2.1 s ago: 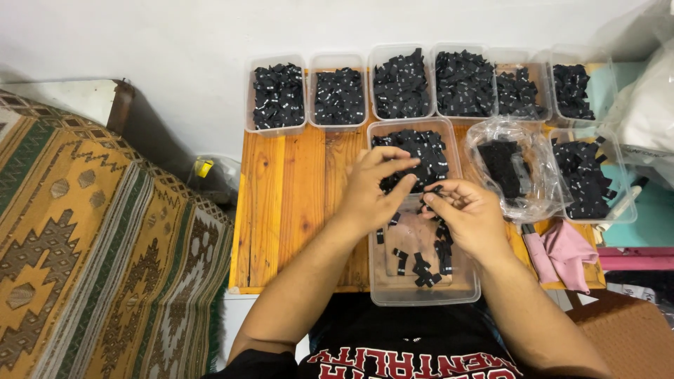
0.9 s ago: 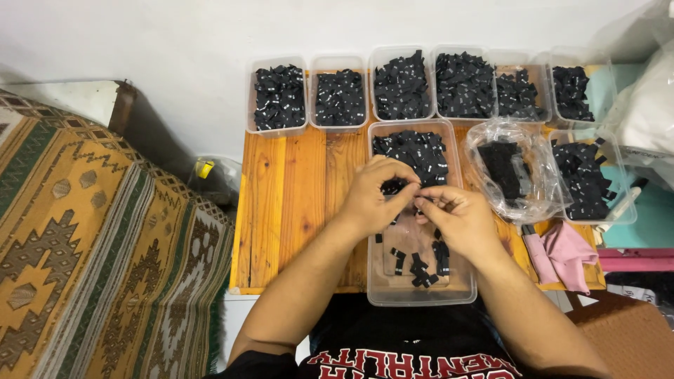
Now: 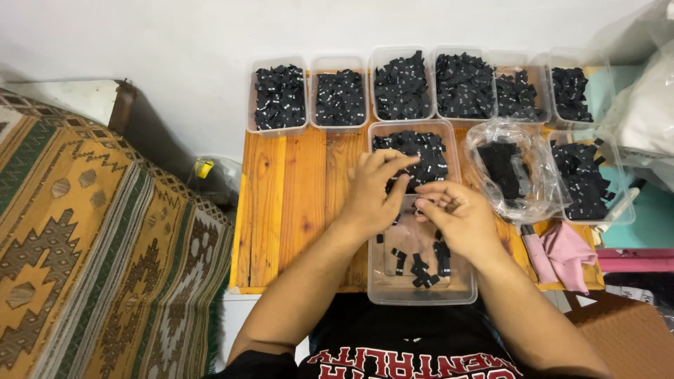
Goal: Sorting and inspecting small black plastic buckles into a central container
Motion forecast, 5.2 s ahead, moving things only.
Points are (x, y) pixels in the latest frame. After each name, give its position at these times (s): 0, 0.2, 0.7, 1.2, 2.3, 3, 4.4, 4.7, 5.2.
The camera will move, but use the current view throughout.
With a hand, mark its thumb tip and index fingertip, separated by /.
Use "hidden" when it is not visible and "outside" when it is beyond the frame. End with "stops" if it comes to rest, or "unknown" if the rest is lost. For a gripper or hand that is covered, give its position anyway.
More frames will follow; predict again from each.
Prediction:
left hand: (405, 179)/(418, 168) (417, 197)/(415, 194) (420, 195)/(415, 194) (414, 185)/(420, 174) (394, 171)/(404, 156) (398, 175)/(406, 167) (389, 172)/(399, 163) (385, 170)/(395, 160) (382, 172)/(394, 162)
right hand: (422, 203)/(419, 186) (428, 199)/(430, 180) (431, 193)/(438, 168) (433, 193)/(437, 167) (440, 184)/(434, 140) (411, 231)/(410, 234) (392, 244)/(388, 245) (395, 228)/(396, 219) (400, 253)/(399, 244)

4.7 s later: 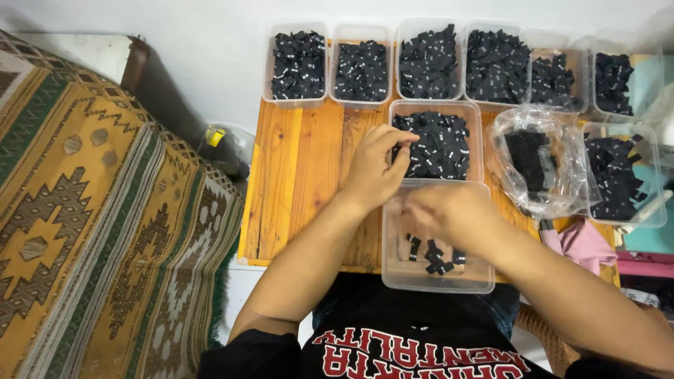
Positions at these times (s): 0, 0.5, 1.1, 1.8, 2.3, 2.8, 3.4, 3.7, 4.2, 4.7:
small cluster of black tags: (437, 260) (437, 260) (437, 260) (437, 260) (437, 260) (437, 260) (437, 260) (428, 270) (425, 271) (443, 165)
left hand: (406, 150)/(418, 140) (403, 152)/(417, 142) (400, 153)/(418, 139) (399, 152)/(416, 138) (403, 152)/(418, 139) (401, 151)/(418, 136) (401, 153)/(418, 141) (401, 150)/(418, 139) (401, 150)/(418, 140) (428, 170)/(431, 159)
right hand: (410, 211)/(412, 202) (413, 237)/(412, 228) (413, 252)/(413, 255) (456, 157)/(448, 139) (410, 245)/(414, 246) (441, 171)/(437, 158) (446, 247)/(417, 240) (438, 256)/(406, 251) (433, 260)/(431, 264) (439, 170)/(437, 162)

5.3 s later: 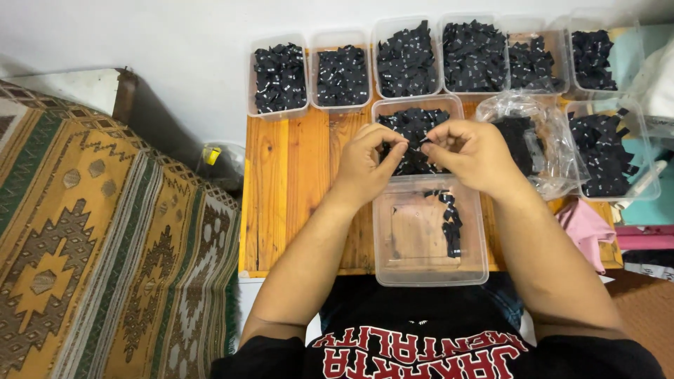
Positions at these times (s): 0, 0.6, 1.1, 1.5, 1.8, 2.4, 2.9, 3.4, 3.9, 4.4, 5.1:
small cluster of black tags: (430, 142) (431, 138) (415, 142) (416, 142) (416, 143) (423, 138) (424, 134) (425, 132) (412, 138) (415, 140) hidden
right hand: (428, 149)/(428, 141) (433, 146)/(430, 135) (420, 151)/(416, 144) (428, 146)/(420, 138) (425, 150)/(416, 139) (432, 146)/(426, 134) (432, 138)/(429, 129) (433, 136)/(429, 128) (420, 146)/(417, 129) (423, 144)/(417, 119) (433, 144)/(424, 118)

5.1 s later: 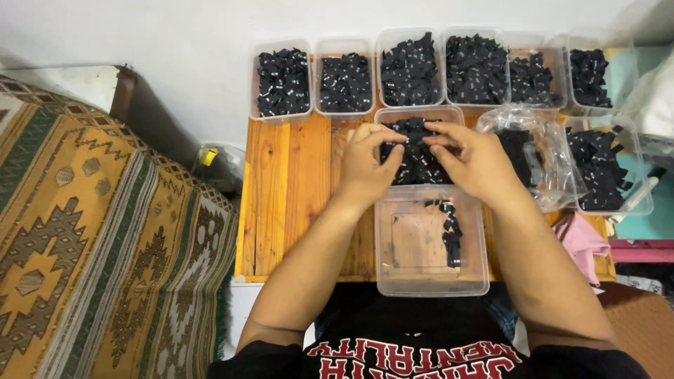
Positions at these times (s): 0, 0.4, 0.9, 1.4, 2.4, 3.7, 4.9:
elongated bunch of black tags: (451, 240) (451, 240) hidden hidden (441, 161) (445, 145) (456, 133)
left hand: (402, 150)/(406, 142) (409, 158)/(409, 150) (420, 184)/(421, 174) (421, 178)/(421, 173) (419, 161)/(419, 155) (422, 144)/(422, 137) (316, 97)/(309, 90)
right hand: (434, 154)/(426, 128) (445, 210)/(431, 204) (442, 232)/(437, 225) (442, 246)/(440, 246) (430, 167)/(433, 153) (436, 155)/(443, 127) (449, 137)/(456, 120)

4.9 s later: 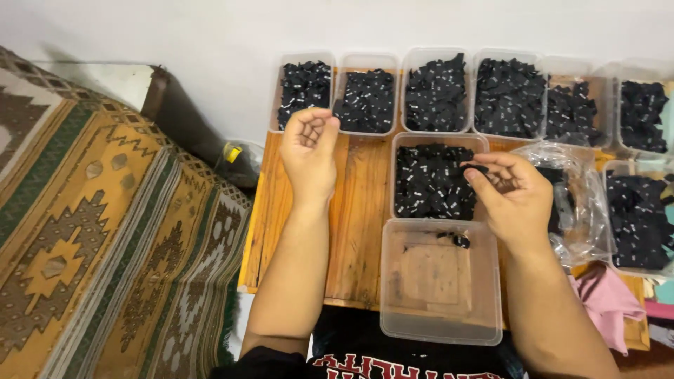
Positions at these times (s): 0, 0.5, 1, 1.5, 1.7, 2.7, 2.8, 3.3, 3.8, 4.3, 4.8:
elongated bunch of black tags: (479, 169) (473, 170) (473, 173) (460, 178) (460, 178) (466, 177) (466, 175) (460, 180) stops
left hand: (333, 118)/(326, 111) (353, 118)/(350, 120) (386, 131)/(390, 128) (443, 178)/(445, 173) (444, 183)/(442, 180) (430, 172)/(428, 158) (431, 175)/(431, 159) (449, 179)/(447, 175) stops
right hand: (471, 172)/(481, 155) (467, 171)/(475, 160) (464, 173)/(474, 152) (455, 180)/(462, 156) (452, 181)/(459, 160) (459, 179)/(465, 157) (460, 180)/(465, 156) (452, 184)/(456, 154) (454, 185)/(460, 151) (454, 185)/(454, 172) (453, 186)/(453, 175)

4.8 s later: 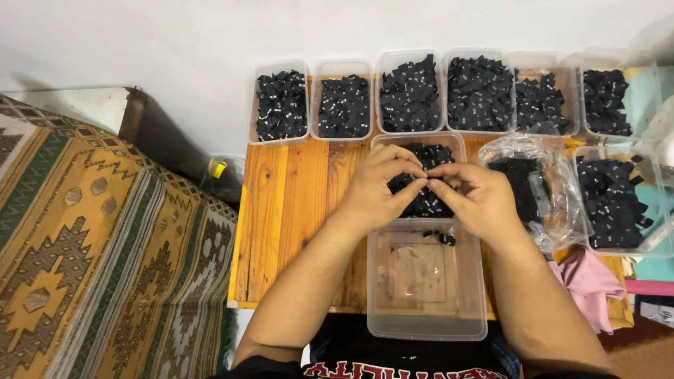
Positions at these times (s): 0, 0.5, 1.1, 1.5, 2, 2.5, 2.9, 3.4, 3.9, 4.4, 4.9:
left hand: (424, 180)/(423, 177) (421, 177)/(422, 176) (423, 181)/(421, 170) (423, 178)/(426, 166) (416, 168)/(415, 159) (428, 178)/(428, 170) (412, 168)/(413, 165) (428, 183)/(429, 173) (422, 179)/(425, 173) stops
right hand: (431, 184)/(431, 173) (430, 185)/(430, 172) (430, 186)/(432, 176) (426, 185)/(429, 165) (431, 181)/(432, 170) (439, 184)/(436, 169) (441, 182)/(440, 150) (440, 188)/(437, 161) (436, 186)/(434, 173) stops

